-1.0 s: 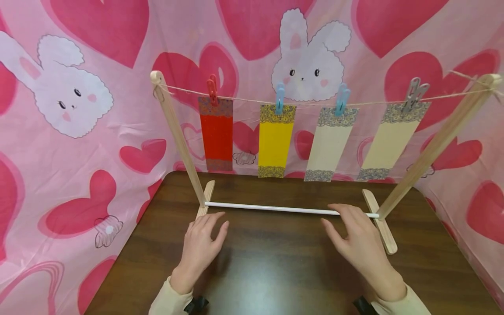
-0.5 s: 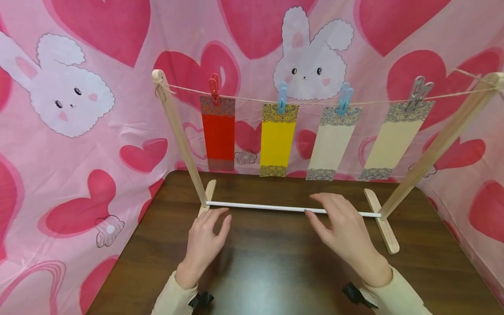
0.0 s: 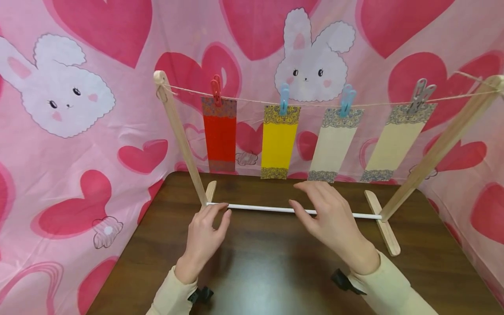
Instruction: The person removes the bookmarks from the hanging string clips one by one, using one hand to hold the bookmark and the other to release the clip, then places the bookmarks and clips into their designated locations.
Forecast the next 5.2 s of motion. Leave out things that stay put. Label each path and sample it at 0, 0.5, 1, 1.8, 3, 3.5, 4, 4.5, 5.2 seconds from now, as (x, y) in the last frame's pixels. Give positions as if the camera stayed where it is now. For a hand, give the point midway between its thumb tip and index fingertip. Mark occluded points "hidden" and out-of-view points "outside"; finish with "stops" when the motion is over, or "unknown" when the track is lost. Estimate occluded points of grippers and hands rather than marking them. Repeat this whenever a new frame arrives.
left hand: (228, 211) (227, 204) (221, 189) (208, 165) (211, 157) (213, 157) (212, 158) (208, 159) (208, 159)
right hand: (293, 196) (283, 183) (271, 169) (246, 138) (212, 81) (207, 78) (208, 79) (210, 81) (214, 74)

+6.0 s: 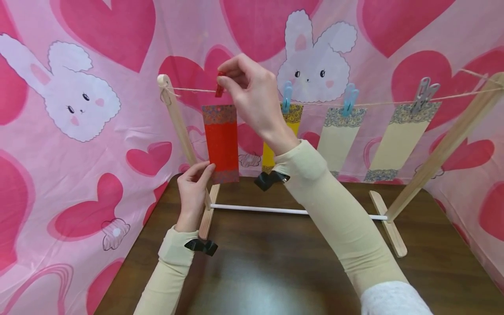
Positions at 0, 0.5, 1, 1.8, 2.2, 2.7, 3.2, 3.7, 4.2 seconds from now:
red bookmark: (221, 145) (220, 146) (220, 148) (223, 156) (223, 161) (225, 168) (226, 171) (230, 177) (232, 183)
red clothespin: (220, 86) (218, 85) (222, 84) (234, 97) (245, 107) (257, 121) (271, 137) (287, 152) (307, 163)
left hand: (211, 164) (209, 164) (210, 166) (210, 174) (211, 180) (212, 187) (214, 191) (217, 196) (219, 202)
right hand: (216, 73) (215, 72) (219, 70) (231, 90) (243, 100) (256, 116) (271, 134) (289, 150) (312, 164)

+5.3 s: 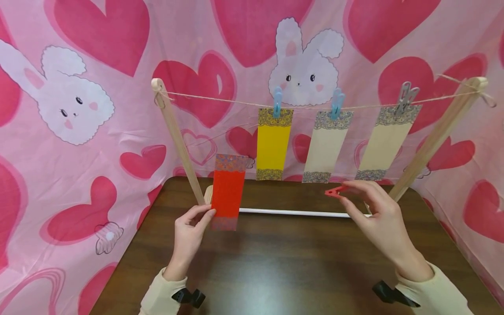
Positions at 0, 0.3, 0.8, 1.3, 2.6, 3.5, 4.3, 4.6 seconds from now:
red bookmark: (228, 193) (227, 198) (226, 206) (226, 212) (226, 229) (223, 243) (219, 249) (221, 248)
red clothespin: (335, 192) (345, 200) (352, 211) (356, 220) (359, 227) (359, 229) (356, 233) (356, 234)
left hand: (213, 211) (212, 215) (211, 222) (210, 227) (213, 244) (210, 256) (206, 263) (207, 261)
right hand: (344, 196) (353, 203) (362, 215) (366, 223) (370, 232) (370, 234) (365, 238) (362, 239)

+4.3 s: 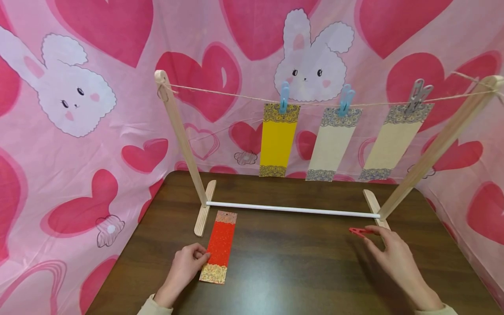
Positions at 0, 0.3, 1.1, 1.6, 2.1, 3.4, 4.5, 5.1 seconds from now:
red clothespin: (359, 232) (359, 233) (358, 240) (357, 243) (357, 246) stops
left hand: (207, 258) (208, 257) (211, 245) (214, 241) (213, 239) (217, 231) (229, 221) (238, 214)
right hand: (368, 237) (365, 238) (364, 243) (366, 248) (365, 253) (364, 238) (354, 220) (347, 210)

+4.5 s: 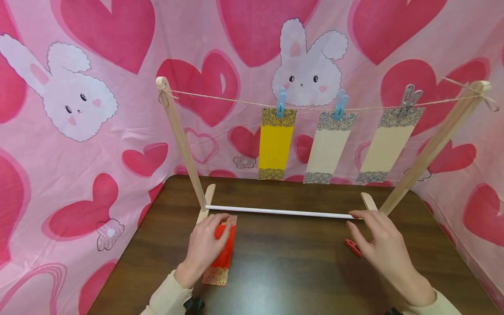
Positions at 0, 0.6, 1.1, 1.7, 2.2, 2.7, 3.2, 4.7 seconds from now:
left hand: (228, 223) (237, 217) (244, 208) (249, 197) (252, 184) (256, 174) (259, 169) (264, 164)
right hand: (351, 221) (343, 211) (337, 199) (329, 184) (323, 169) (316, 148) (308, 129) (282, 92)

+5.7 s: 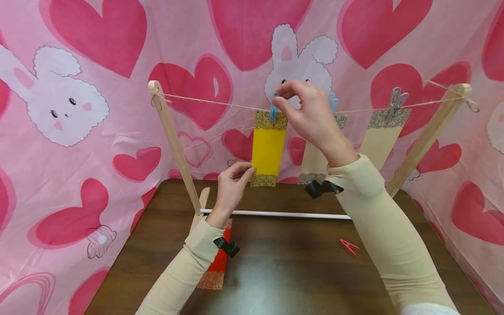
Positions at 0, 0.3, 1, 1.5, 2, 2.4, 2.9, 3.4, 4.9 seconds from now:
yellow bookmark: (268, 150) (268, 151) (267, 151) (267, 152) (264, 155) (263, 157) (263, 163) (264, 170) (260, 193)
blue clothespin: (274, 108) (273, 107) (274, 105) (276, 99) (281, 97) (284, 101) (292, 112) (303, 128) (325, 161)
left hand: (255, 168) (255, 169) (255, 169) (254, 171) (252, 173) (251, 175) (251, 180) (252, 187) (246, 211)
right hand: (276, 96) (278, 94) (279, 90) (282, 86) (288, 86) (292, 92) (298, 105) (306, 117) (331, 161)

